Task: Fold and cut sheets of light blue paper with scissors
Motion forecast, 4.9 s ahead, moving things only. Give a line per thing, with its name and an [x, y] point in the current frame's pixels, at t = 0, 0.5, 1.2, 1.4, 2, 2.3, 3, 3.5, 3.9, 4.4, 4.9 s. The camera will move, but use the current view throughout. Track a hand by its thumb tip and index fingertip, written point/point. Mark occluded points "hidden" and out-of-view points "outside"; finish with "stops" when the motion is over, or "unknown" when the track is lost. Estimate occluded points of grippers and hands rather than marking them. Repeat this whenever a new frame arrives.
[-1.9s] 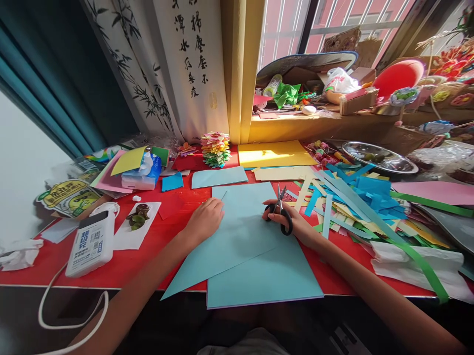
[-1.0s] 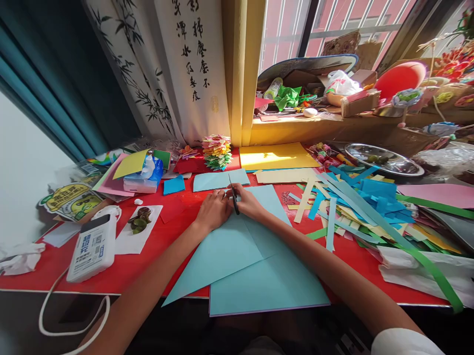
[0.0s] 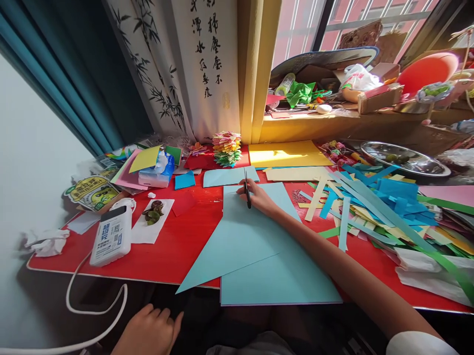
black-handled scissors: [247, 192] [260, 181] [294, 189] [289, 200] [295, 203] stops
folded light blue paper sheet: [236, 240] [241, 234] [240, 163] [247, 144] [248, 145] [250, 143] [248, 143] [248, 142] [251, 147] [253, 151] [253, 153]
left hand: [173, 317]/[172, 332] [219, 238]/[212, 240] [216, 183]/[214, 177] [221, 168]/[220, 164] [217, 174]/[215, 168] [217, 175]/[215, 169] [217, 175]/[214, 168] [217, 175]/[215, 169] [220, 179]/[218, 171] [222, 180]/[220, 173] [224, 181]/[221, 173]
right hand: [243, 196]/[240, 186] [252, 183]/[251, 176] [284, 193]/[280, 189] [281, 203]/[276, 202] [282, 205]/[275, 202] [282, 204]/[275, 203] [283, 203]/[278, 207] [282, 203]/[281, 211] [283, 202]/[283, 209] stops

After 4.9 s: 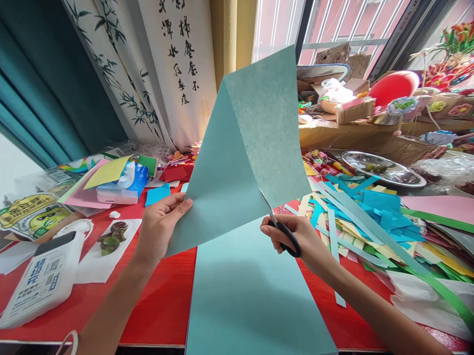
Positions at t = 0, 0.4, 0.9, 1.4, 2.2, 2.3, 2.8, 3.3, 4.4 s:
black-handled scissors: [276, 226] [278, 227] [280, 226] [278, 224] [296, 218] [290, 217] [282, 219] [282, 220] [281, 224]
folded light blue paper sheet: [228, 168] [231, 173] [232, 181] [232, 184] [223, 184] [225, 185] [232, 191] [236, 196] [235, 199]
left hand: [193, 202]/[191, 193] [195, 204]/[196, 195] [199, 204]/[201, 196] [200, 204]/[201, 196] [195, 200]/[194, 195] [196, 201]/[194, 195] [203, 206]/[202, 199] [206, 209]/[205, 202] [212, 215]/[213, 205]
right hand: [263, 231]/[268, 238] [263, 228]/[265, 237] [263, 227]/[281, 241] [262, 227]/[281, 240] [284, 222]/[290, 242] [280, 221]/[293, 242] [268, 223]/[279, 242] [267, 224]/[278, 238] [265, 228]/[279, 240]

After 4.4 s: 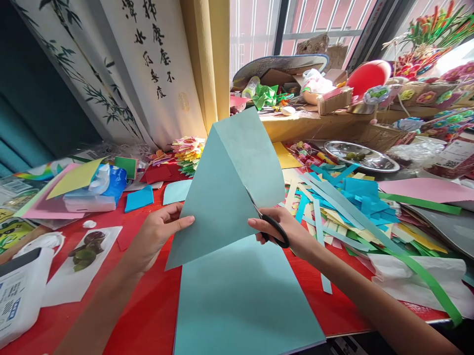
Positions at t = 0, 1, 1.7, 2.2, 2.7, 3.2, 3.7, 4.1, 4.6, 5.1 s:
black-handled scissors: [265, 220] [253, 237] [252, 238] [251, 237] [251, 237] [251, 236] stops
folded light blue paper sheet: [218, 197] [208, 226] [207, 227] [207, 226] [207, 231] [210, 234] [212, 241] [213, 245] [215, 249] [217, 253]
left hand: [194, 217]/[196, 206] [196, 217]/[195, 212] [197, 217]/[196, 214] [196, 218]/[195, 214] [197, 219]/[196, 216] [200, 223]/[198, 219] [203, 226]/[202, 223] [204, 227]/[203, 227] [209, 228]/[208, 229] [211, 230]/[212, 231]
right hand: [250, 226]/[264, 237] [237, 245]/[255, 253] [238, 246]/[255, 253] [237, 244]/[256, 254] [237, 245]/[254, 251] [237, 245]/[255, 249] [237, 245]/[260, 248] [236, 243]/[260, 246] stops

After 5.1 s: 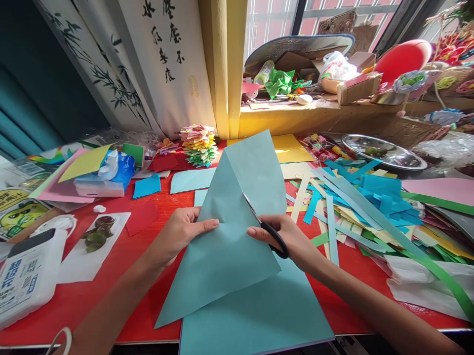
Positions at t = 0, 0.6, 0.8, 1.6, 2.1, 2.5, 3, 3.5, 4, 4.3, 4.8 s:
black-handled scissors: [264, 227] [264, 227] [264, 225] [266, 224] [268, 223] [270, 221] [274, 219] [278, 215] [273, 218] stops
folded light blue paper sheet: [226, 245] [227, 249] [229, 253] [232, 260] [234, 268] [238, 276] [244, 278] [249, 279] [247, 281] stops
left hand: [221, 222]/[221, 222] [224, 226]/[225, 224] [225, 228]/[227, 224] [229, 233]/[230, 229] [233, 235]/[232, 234] [235, 237]/[236, 234] [240, 237]/[240, 236] [247, 242]/[247, 240] [247, 250]/[245, 250] [249, 251]/[249, 249] [251, 252]/[254, 251]
right hand: [247, 233]/[272, 240] [247, 234]/[273, 239] [248, 231]/[274, 237] [249, 229]/[274, 237] [251, 228]/[273, 239] [254, 226]/[276, 236] [258, 222]/[278, 234] [264, 214]/[276, 229] [259, 220]/[281, 231] [259, 219]/[285, 229] [261, 218]/[287, 228]

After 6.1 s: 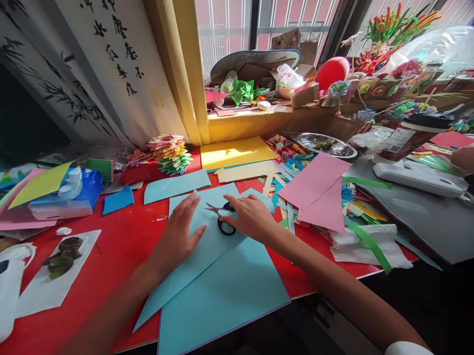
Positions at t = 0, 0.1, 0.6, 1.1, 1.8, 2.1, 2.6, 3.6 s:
pink paper pieces: [318, 190] [318, 190] [315, 188] [306, 186] [299, 191] [295, 193] [219, 169] [192, 195]
left hand: [204, 225]/[202, 199] [213, 235]/[221, 213] [217, 238]/[225, 220] [216, 239]/[225, 221] [216, 238]/[225, 220] [216, 239]/[225, 222] [178, 192]/[144, 146] [163, 201]/[163, 185]
right hand: [222, 214]/[223, 196] [237, 197]/[237, 191] [324, 165]/[355, 149] [313, 157]/[314, 154] unknown

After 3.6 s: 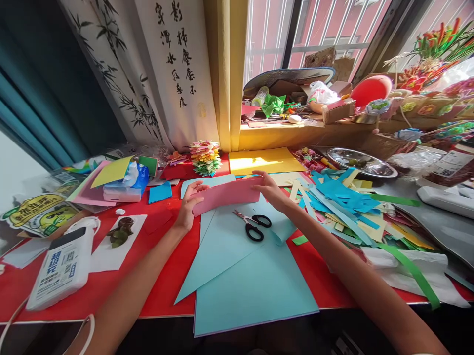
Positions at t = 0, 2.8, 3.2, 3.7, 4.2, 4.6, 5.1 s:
light blue paper strip: [281, 226] [281, 226] [281, 226] [284, 219] [297, 180] [262, 207] [243, 203]
pink paper pieces: [227, 195] hidden [88, 185] stops
right hand: [253, 188]/[251, 173] [250, 193]/[247, 192] [248, 235]/[242, 208] [282, 227]/[281, 207] [312, 177]/[310, 156] [260, 187]/[246, 172] [271, 198]/[275, 203]

